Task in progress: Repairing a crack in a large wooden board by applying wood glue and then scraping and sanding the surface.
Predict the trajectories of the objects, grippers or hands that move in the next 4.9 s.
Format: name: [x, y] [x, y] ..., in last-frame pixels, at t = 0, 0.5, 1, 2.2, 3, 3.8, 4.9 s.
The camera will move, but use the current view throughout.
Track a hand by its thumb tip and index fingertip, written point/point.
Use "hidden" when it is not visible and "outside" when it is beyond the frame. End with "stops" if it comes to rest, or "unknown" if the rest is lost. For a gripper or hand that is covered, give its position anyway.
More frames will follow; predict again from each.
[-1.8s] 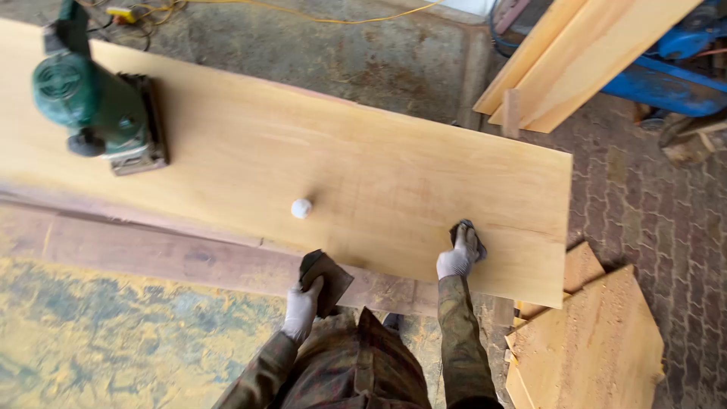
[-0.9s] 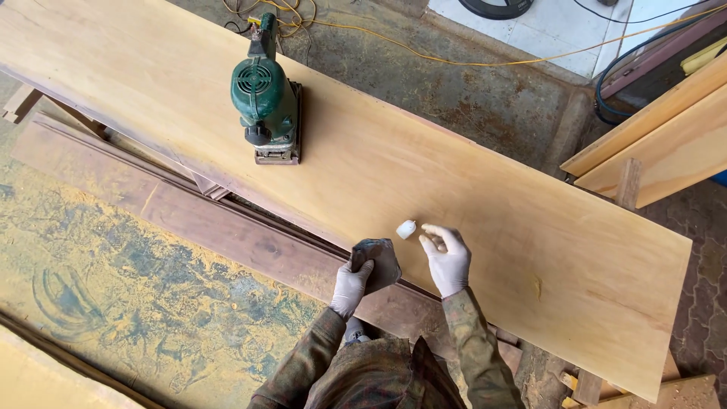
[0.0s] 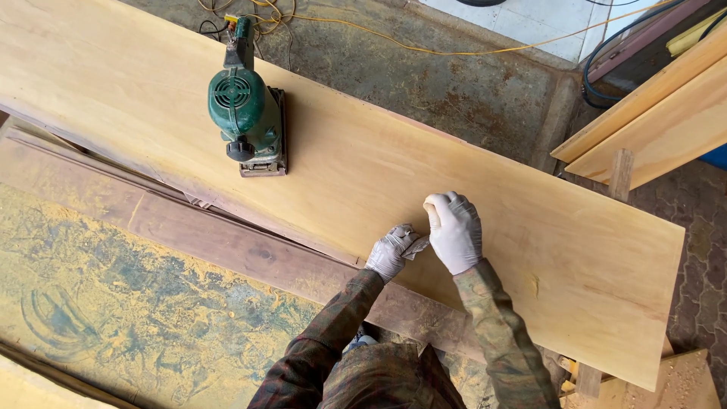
small white glue bottle: [432, 211] hidden hidden hidden hidden outside hidden
dark folded sandpaper sheet: [416, 244] [416, 246] [417, 248] [424, 319] [433, 367] [494, 377] [623, 405]
left hand: [410, 250]/[418, 237] [406, 253]/[416, 231] [407, 247]/[419, 233] [416, 316]/[431, 303] [430, 362]/[442, 353] [473, 368]/[512, 372] [614, 401]/[629, 394]
right hand: [426, 205]/[429, 202] [415, 233]/[418, 230] [426, 205]/[427, 201] [439, 278]/[434, 270] [459, 335]/[453, 323] [524, 380]/[530, 376] [583, 392]/[573, 351]

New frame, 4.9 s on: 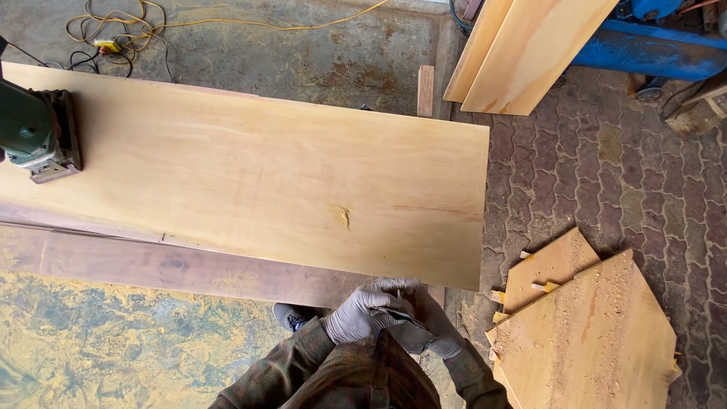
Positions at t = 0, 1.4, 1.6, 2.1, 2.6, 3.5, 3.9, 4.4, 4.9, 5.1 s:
small white glue bottle: hidden [406, 222] [405, 222] [406, 221] [411, 221] [422, 223] stops
dark folded sandpaper sheet: [406, 326] [274, 219] stops
left hand: [399, 325]/[409, 314] [271, 228]/[258, 215] [271, 229]/[257, 214] [272, 227]/[258, 215] stops
right hand: [396, 325]/[394, 287] [407, 228]/[410, 214] [408, 227]/[409, 215] [407, 227]/[410, 216] [412, 226]/[414, 219] [424, 228]/[424, 220] [427, 228]/[427, 221] [433, 229]/[430, 222] [426, 227]/[420, 220] [427, 227]/[421, 220]

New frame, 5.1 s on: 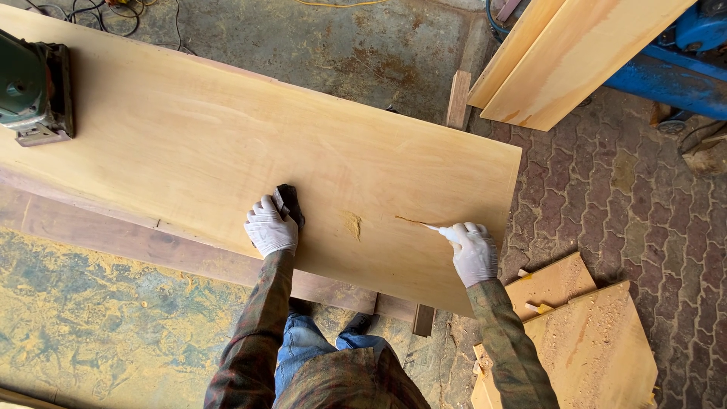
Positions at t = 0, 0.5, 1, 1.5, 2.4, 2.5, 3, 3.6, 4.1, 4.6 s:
small white glue bottle: [450, 233] [459, 233] [468, 235] [472, 237] [482, 239] [485, 239] [493, 242] [502, 243] [515, 244] [521, 246]
right hand: [450, 237]/[445, 229] [461, 240]/[456, 231] [470, 242]/[466, 233] [474, 244]/[469, 235] [485, 247]/[481, 237] [487, 247]/[484, 238] [496, 250]/[493, 240] [503, 248]/[498, 241] [515, 249]/[515, 244] [524, 252]/[521, 244]

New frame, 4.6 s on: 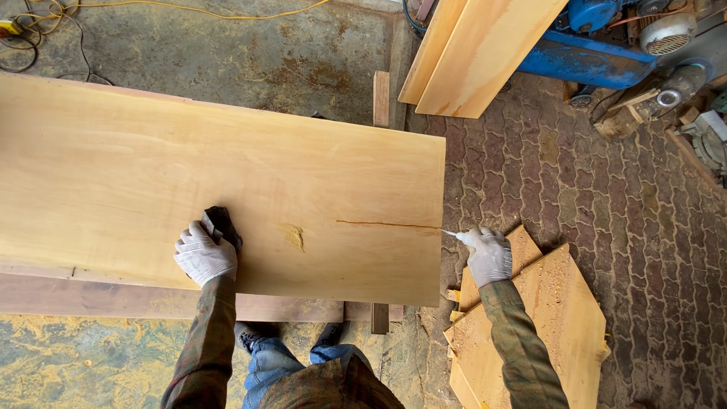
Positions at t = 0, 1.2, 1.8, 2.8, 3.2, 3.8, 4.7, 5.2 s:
small white glue bottle: [466, 237] [435, 235] [428, 235] [457, 239] [462, 241] [447, 241] [465, 243] [469, 244]
right hand: [469, 243]/[465, 236] [436, 240]/[429, 234] [431, 241]/[424, 234] [460, 246]/[462, 239] [466, 247]/[462, 240] [451, 247]/[445, 239] [470, 250]/[470, 244] [474, 252]/[474, 245]

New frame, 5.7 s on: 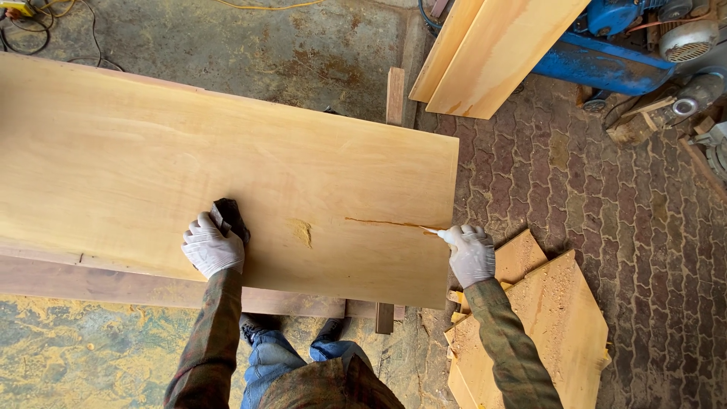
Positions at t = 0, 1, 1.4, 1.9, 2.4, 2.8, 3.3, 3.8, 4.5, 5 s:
small white glue bottle: [448, 235] [458, 238] [455, 236] [463, 236] [474, 239] [479, 241] [424, 240] [374, 232] [360, 231] [364, 231]
left hand: [225, 229]/[210, 219] [223, 229]/[209, 219] [224, 229]/[209, 220] [224, 229]/[209, 220] [222, 229]/[210, 220] [223, 230]/[209, 221] [234, 234]/[220, 222] [236, 239]/[220, 225] stops
right hand: [450, 241]/[444, 234] [462, 244]/[461, 237] [459, 242]/[459, 237] [467, 244]/[469, 236] [476, 243]/[473, 239] [482, 246]/[477, 239] [422, 249]/[429, 232] [376, 238]/[376, 229] [364, 238]/[358, 229] [367, 237]/[358, 228]

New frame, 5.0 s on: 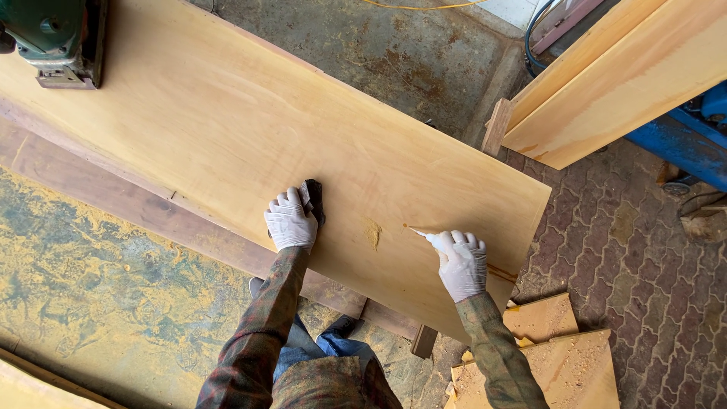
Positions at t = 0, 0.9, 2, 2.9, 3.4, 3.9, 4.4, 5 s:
small white glue bottle: [436, 240] [441, 242] [465, 256] [457, 251] [469, 256] [472, 258] [470, 257] [484, 265]
right hand: [437, 247]/[431, 236] [443, 249]/[436, 238] [465, 262]/[461, 251] [458, 257]/[453, 247] [472, 263]/[464, 252] [474, 265]/[470, 257] [471, 263]/[465, 253] [484, 269]/[482, 261]

